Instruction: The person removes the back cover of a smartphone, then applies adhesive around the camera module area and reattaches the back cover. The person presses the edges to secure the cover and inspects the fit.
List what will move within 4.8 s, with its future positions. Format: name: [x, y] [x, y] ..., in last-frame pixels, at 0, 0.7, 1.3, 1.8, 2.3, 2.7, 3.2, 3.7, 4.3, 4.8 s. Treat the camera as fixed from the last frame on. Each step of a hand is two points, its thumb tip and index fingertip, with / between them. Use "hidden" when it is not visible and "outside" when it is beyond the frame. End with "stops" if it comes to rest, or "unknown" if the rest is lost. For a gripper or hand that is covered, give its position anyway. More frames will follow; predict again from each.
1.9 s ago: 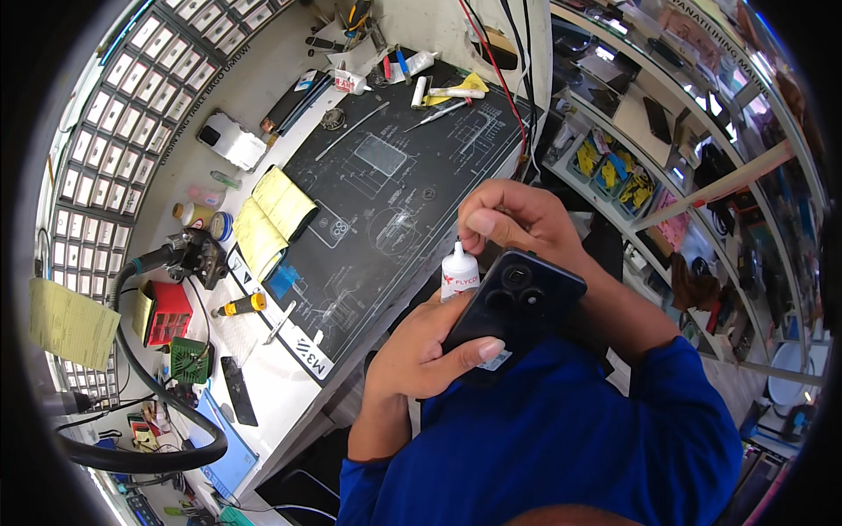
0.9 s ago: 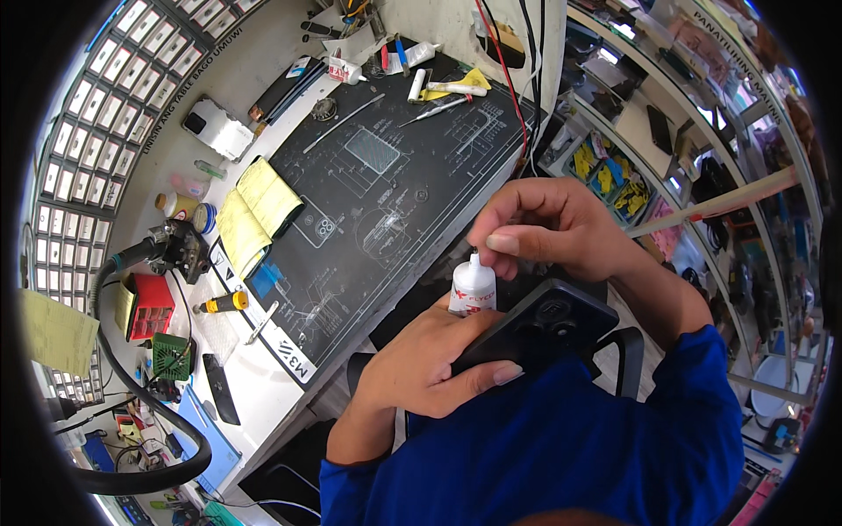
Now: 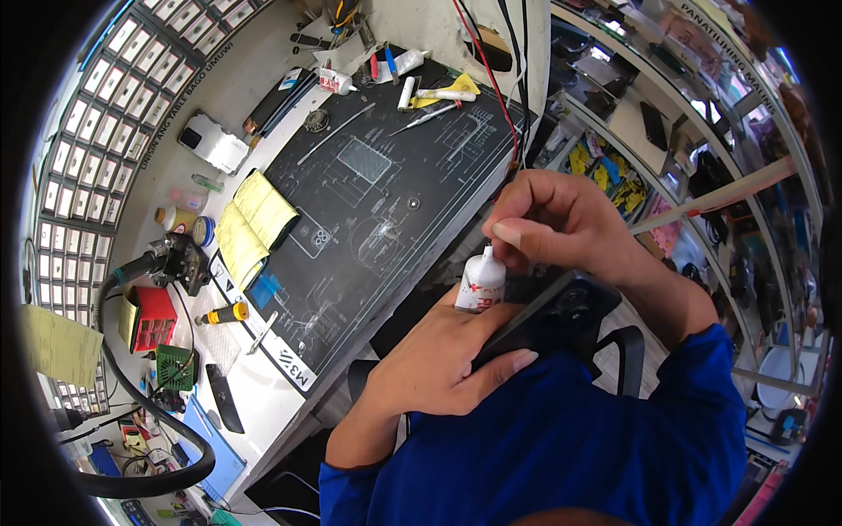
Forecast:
dark blue smartphone: [542, 329] [554, 294] [576, 342] [572, 356] [568, 356] [582, 362] [583, 366] [585, 373] [573, 369] [542, 348]
white and red glue tube: [480, 291] [496, 273] [516, 300] [519, 309] [519, 311] [536, 318] [545, 318] [550, 323] [536, 321] [500, 309]
left hand: [525, 365]/[521, 318] [535, 324]/[534, 289] [552, 374]/[560, 332] [545, 404]/[546, 352] [544, 396]/[545, 358] [558, 404]/[566, 359] [563, 409]/[560, 380] [563, 416]/[566, 379] [551, 412]/[550, 373] [530, 387]/[522, 359]
right hand: [506, 236]/[499, 237] [531, 229]/[529, 226] [556, 258]/[556, 252] [545, 251]/[545, 250] [551, 261]/[551, 259] [564, 277]/[556, 265] [576, 273]/[592, 266] [578, 278]/[583, 270] [607, 239]/[606, 247] [544, 229]/[553, 241]

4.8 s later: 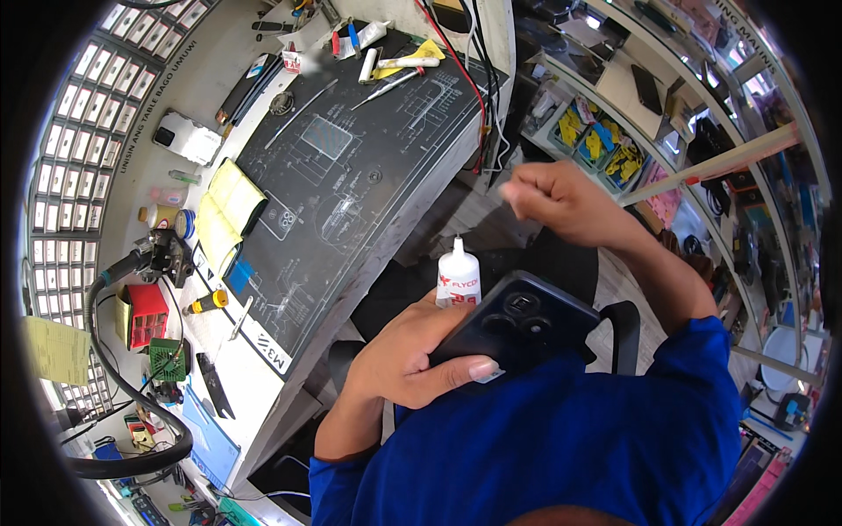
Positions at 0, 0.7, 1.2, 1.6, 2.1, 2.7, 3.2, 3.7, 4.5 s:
dark blue smartphone: [508, 329] [514, 258] [459, 221] [468, 202] [430, 249] [467, 260] [492, 272] stops
white and red glue tube: [458, 285] [449, 234] [499, 237] [536, 211] [605, 104] [601, 136] [601, 159] [602, 170] [607, 158]
left hand: [492, 372]/[487, 340] [500, 283]/[499, 245] [449, 228]/[457, 206] [451, 211]/[469, 183] [427, 260]/[437, 229] [470, 271]/[471, 244] [497, 283]/[494, 258] [497, 284]/[498, 260] [494, 285]/[497, 265]
right hand: [512, 195]/[525, 208] [499, 264]/[485, 240] [484, 248]/[481, 243] [518, 192]/[482, 189] [653, 71]/[628, 86] [646, 59]/[647, 109] [636, 73]/[649, 133] [646, 76]/[651, 138] [651, 77]/[654, 134]

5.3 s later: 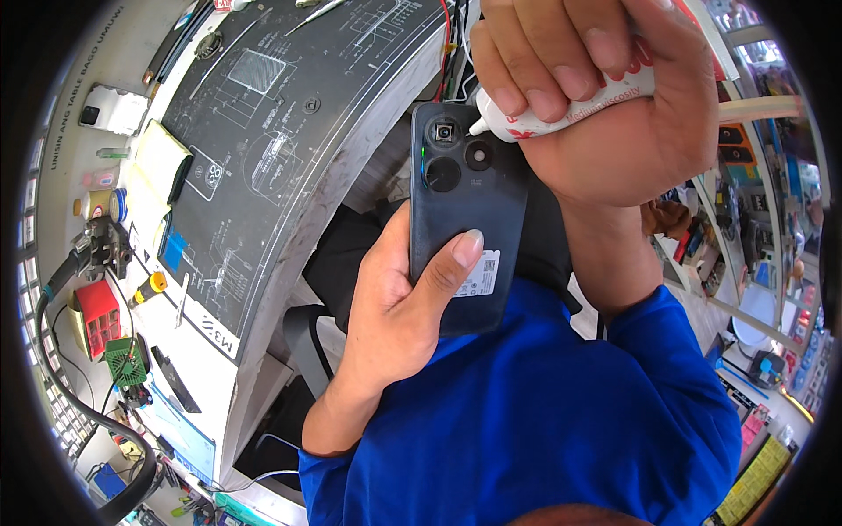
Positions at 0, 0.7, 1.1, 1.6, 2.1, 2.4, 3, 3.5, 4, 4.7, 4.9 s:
dark blue smartphone: [467, 220] [468, 219] [470, 219] [473, 220] [474, 218] [473, 218] [451, 223] [474, 193] [492, 212] stops
white and red glue tube: [579, 100] [568, 107] [572, 109] [565, 94] [551, 90] [548, 90] [580, 65] [688, 64] [647, 128] [614, 126] [602, 121]
right hand: outside/[631, 68] outside/[627, 66] outside/[622, 72] outside/[611, 58] outside/[592, 49] outside/[581, 48] outside/[546, 68] [730, 29]/[687, 58] unknown

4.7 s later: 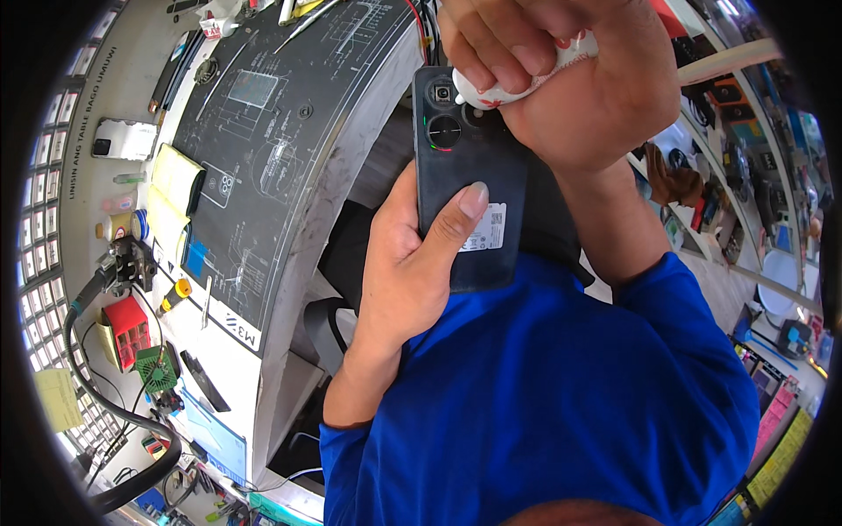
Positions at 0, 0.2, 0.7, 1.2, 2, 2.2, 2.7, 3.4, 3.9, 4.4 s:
white and red glue tube: [537, 72] [543, 75] [526, 85] [501, 86] [475, 92] [477, 94] [499, 91] [483, 85] [504, 79] [513, 76]
right hand: outside/[583, 23] outside/[562, 39] outside/[557, 33] outside/[548, 24] outside/[535, 15] outside/[521, 12] outside/[559, 25] outside/[504, 10] [696, 122]/[522, 13] outside/[556, 8]

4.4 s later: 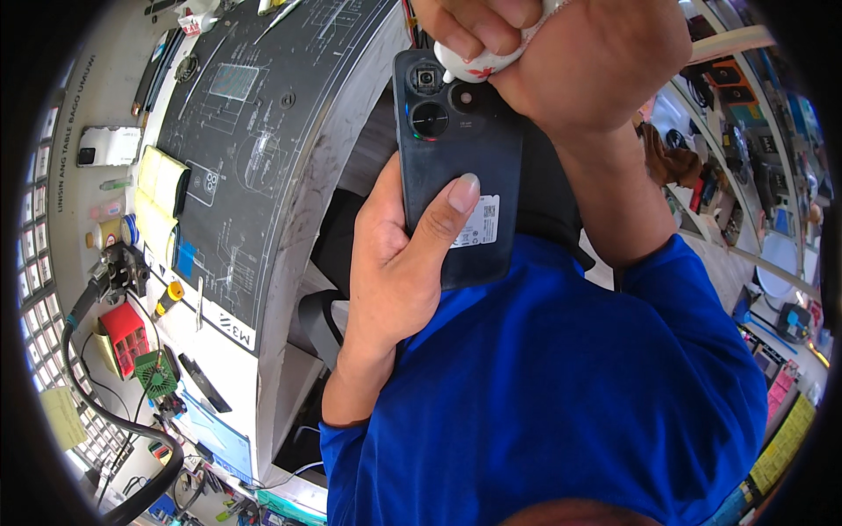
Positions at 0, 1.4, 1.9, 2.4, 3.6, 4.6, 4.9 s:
dark blue smartphone: [459, 170] [468, 170] [467, 173] [464, 175] [450, 171] [267, 207] [243, 236]
white and red glue tube: [509, 43] [493, 12] [483, 22] [485, 20] [492, 13] [317, 35] [297, 57]
left hand: [470, 186]/[467, 153] [477, 182]/[474, 155] [477, 180]/[475, 154] [474, 185]/[472, 156] [455, 180]/[453, 146] [256, 220]/[265, 188] [233, 247]/[240, 216]

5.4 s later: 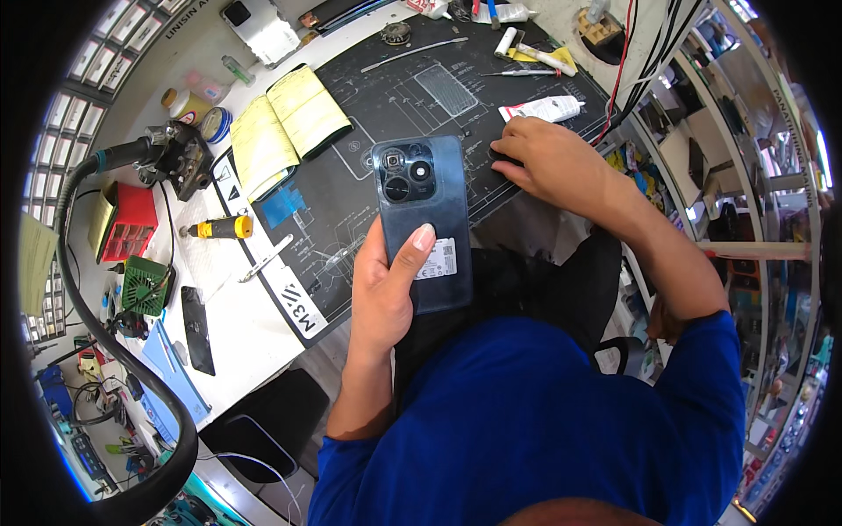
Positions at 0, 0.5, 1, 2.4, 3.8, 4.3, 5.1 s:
dark blue smartphone: [425, 225] [425, 242] [460, 239] [538, 255] [553, 265] [550, 267] [544, 293]
small round black camera lens cover: [497, 155] [516, 162] [541, 173] [639, 231] [559, 206] [555, 207] [549, 213]
left hand: [426, 230]/[431, 204] [430, 251]/[432, 220] [467, 246]/[468, 218] [542, 285]/[530, 258] [557, 286]/[543, 269] [552, 285]/[537, 263] [554, 297]/[545, 265]
right hand: [502, 166]/[508, 154] [502, 155]/[497, 141] [557, 173]/[540, 156] [643, 217]/[629, 219] [566, 210]/[575, 173] [560, 212]/[560, 156] [599, 233]/[552, 212]

